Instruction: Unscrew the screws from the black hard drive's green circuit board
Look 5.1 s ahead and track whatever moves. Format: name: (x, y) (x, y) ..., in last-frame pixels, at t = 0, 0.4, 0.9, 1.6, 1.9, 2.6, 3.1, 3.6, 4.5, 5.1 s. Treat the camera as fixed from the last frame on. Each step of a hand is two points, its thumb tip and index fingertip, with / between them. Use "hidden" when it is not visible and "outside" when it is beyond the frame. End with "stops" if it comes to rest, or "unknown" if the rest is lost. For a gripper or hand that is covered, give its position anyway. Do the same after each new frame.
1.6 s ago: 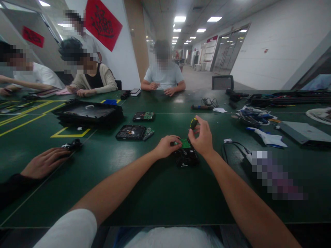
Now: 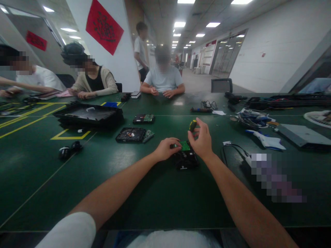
right hand: (191, 132)/(197, 118) (191, 132)/(196, 118) (190, 132)/(196, 118) (190, 132)/(196, 118) (190, 132)/(195, 118) (192, 129)/(194, 119) (195, 124)/(195, 120) (197, 123)/(193, 124) (198, 122)/(191, 126) (197, 123)/(191, 126)

